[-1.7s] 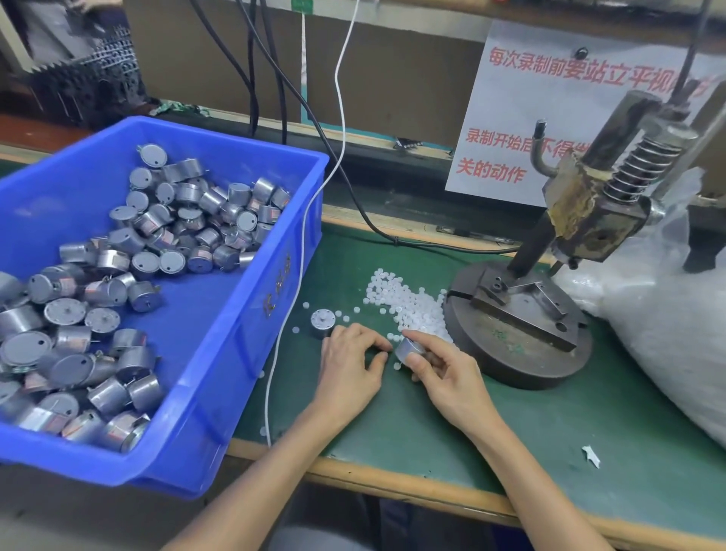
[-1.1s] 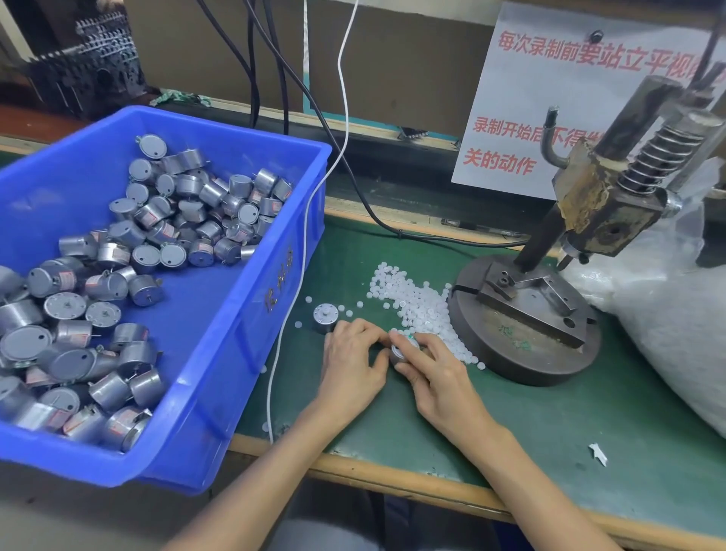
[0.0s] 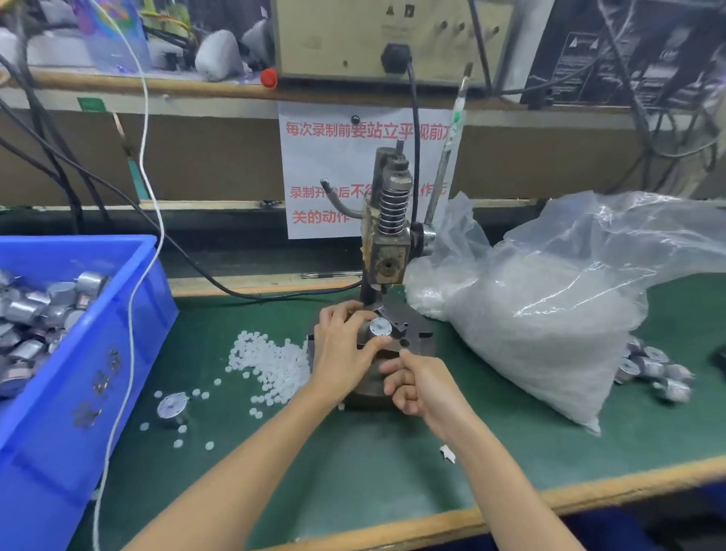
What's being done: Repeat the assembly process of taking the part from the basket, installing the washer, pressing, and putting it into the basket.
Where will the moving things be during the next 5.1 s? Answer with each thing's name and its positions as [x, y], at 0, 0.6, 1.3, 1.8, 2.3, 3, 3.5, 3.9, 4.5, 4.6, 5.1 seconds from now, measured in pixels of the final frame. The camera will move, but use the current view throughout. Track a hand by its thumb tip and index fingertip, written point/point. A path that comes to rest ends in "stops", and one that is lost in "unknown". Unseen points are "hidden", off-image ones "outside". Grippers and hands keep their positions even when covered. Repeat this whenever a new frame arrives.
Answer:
small silver cylindrical motor: [380, 328] [376, 319] [376, 319] [376, 319] [390, 368] [518, 531] outside hidden hidden hidden hidden
metal press lever with green and white tape: [451, 142] [450, 143] [501, 211] [444, 155] stops
left hand: [389, 332]/[377, 313] [383, 323]/[373, 303] [383, 323]/[373, 303] [381, 330]/[376, 313] [396, 376]/[398, 362] outside outside outside [280, 345]/[296, 310] [156, 325]/[171, 286] outside
right hand: [399, 348]/[380, 371] [445, 123]/[446, 125] [469, 197]/[469, 216] [443, 229]/[438, 213] [396, 360]/[390, 356] [596, 544]/[580, 531] outside outside [318, 334]/[305, 328] [216, 329]/[202, 321] outside

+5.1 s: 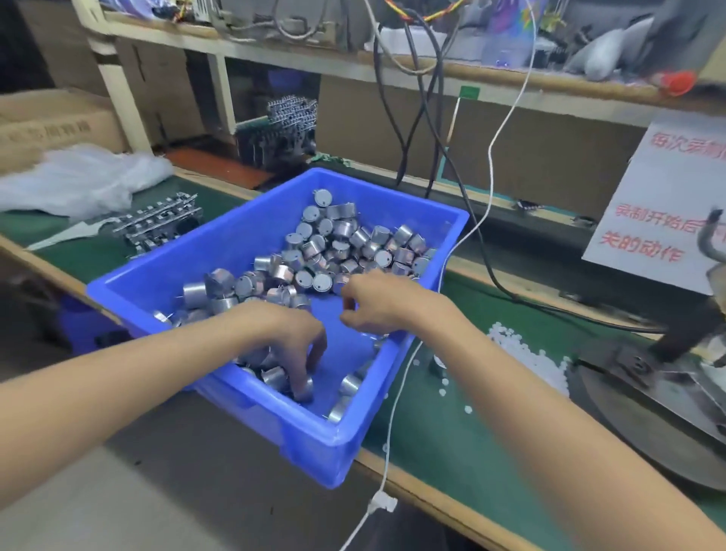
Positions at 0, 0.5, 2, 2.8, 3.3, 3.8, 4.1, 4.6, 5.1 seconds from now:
small silver cylindrical motor: hidden hidden [522, 410] [509, 419] [504, 421] [505, 420] [551, 411] [685, 387] [683, 383]
left hand: [301, 397]/[306, 371] [333, 366]/[325, 358] [500, 437]/[505, 417] [492, 432]/[502, 401] [477, 429]/[499, 405] [488, 434]/[502, 405] [568, 429]/[556, 399] [693, 395]/[688, 367] [701, 397]/[677, 358]
right hand: [344, 309]/[352, 308] [336, 320]/[354, 319] [519, 411]/[515, 393] [500, 419]/[500, 398] [500, 427]/[496, 404] [503, 424]/[499, 414] [566, 414]/[563, 393] [675, 469]/[706, 443] outside

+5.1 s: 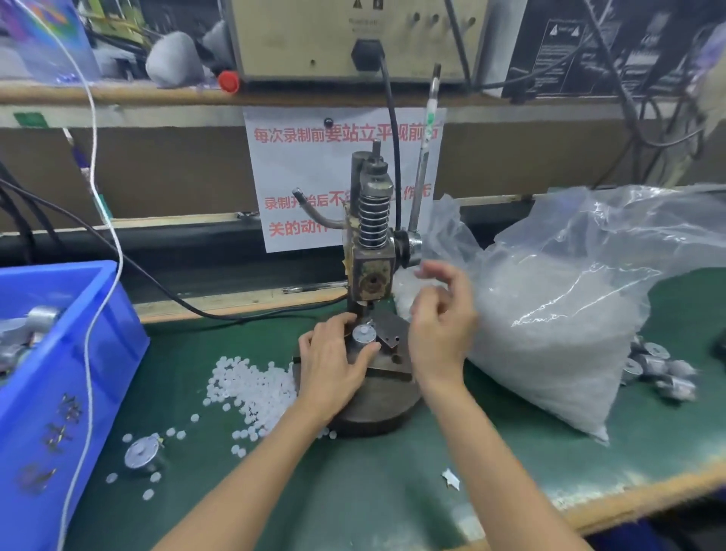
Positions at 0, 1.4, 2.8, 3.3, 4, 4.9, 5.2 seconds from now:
small silver cylindrical motor: [364, 335] [364, 335] outside outside hidden hidden hidden
left hand: [376, 340]/[356, 315] [377, 340]/[360, 322] outside outside [314, 464]/[328, 465] outside outside
right hand: [425, 289]/[418, 265] [426, 131]/[417, 144] outside outside [369, 421]/[366, 431] outside outside

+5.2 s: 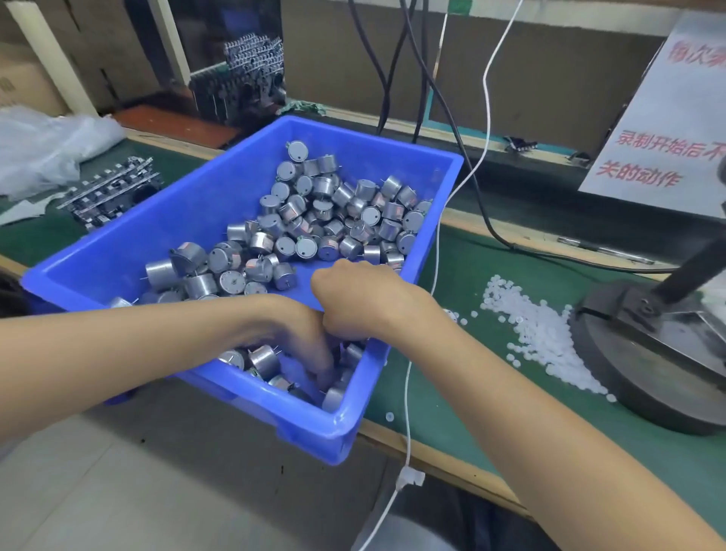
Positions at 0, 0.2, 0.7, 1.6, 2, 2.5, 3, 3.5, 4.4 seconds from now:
small silver cylindrical motor: hidden hidden [362, 261] [564, 370] [560, 372] [549, 367] [543, 369] [546, 366] [694, 332]
right hand: [336, 302]/[338, 296] [332, 293]/[333, 290] [379, 248]/[361, 217] [556, 373]/[565, 358] [558, 373]/[560, 355] [552, 367]/[548, 355] [546, 376]/[540, 358] [544, 377]/[537, 358] [725, 390]/[724, 366]

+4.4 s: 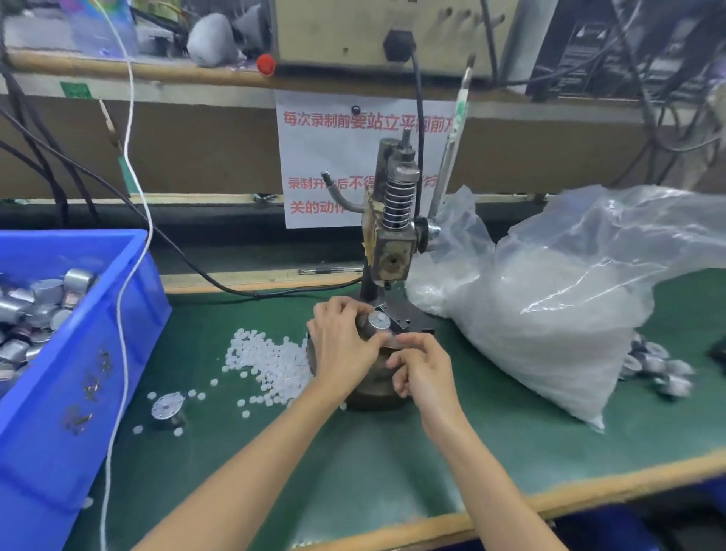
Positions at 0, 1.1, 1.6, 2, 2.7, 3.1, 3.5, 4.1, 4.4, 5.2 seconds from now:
small silver cylindrical motor: [378, 323] [378, 316] [378, 315] [401, 342] outside outside hidden hidden hidden hidden
metal press lever with green and white tape: [454, 136] [507, 205] [451, 150] stops
left hand: [386, 328]/[370, 309] [388, 320]/[375, 304] [387, 320]/[376, 304] [417, 353]/[403, 332] outside outside [605, 484]/[617, 477] [214, 307]/[227, 295] outside outside
right hand: [404, 361]/[394, 344] [502, 179]/[494, 198] [454, 190]/[466, 167] [418, 353]/[412, 351] outside outside [655, 457]/[644, 464] [229, 308]/[225, 321] outside outside

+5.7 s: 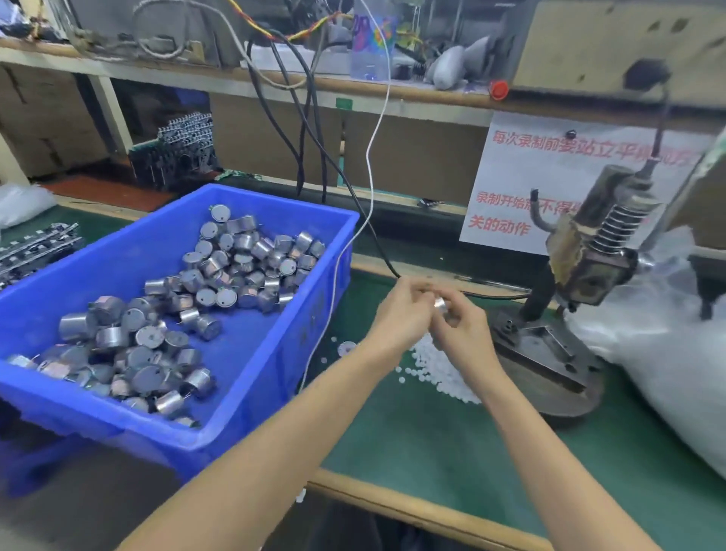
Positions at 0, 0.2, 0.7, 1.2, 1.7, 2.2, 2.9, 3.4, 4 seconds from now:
small silver cylindrical motor: [440, 304] [450, 363] [439, 378] [425, 379] [425, 375] [426, 381] [419, 381] [475, 375] [543, 336]
left hand: [426, 297]/[428, 285] [406, 375]/[404, 369] [417, 385]/[422, 389] [394, 369]/[405, 368] [398, 378]/[408, 375] [412, 381]/[412, 382] [398, 385]/[408, 373] [476, 387]/[490, 346] [540, 344]/[529, 320]
right hand: [424, 308]/[417, 291] [438, 365]/[434, 348] [436, 381]/[436, 362] [422, 383]/[421, 372] [423, 380]/[422, 370] [422, 383]/[422, 373] [417, 394]/[415, 377] [482, 354]/[478, 369] [568, 358]/[562, 344]

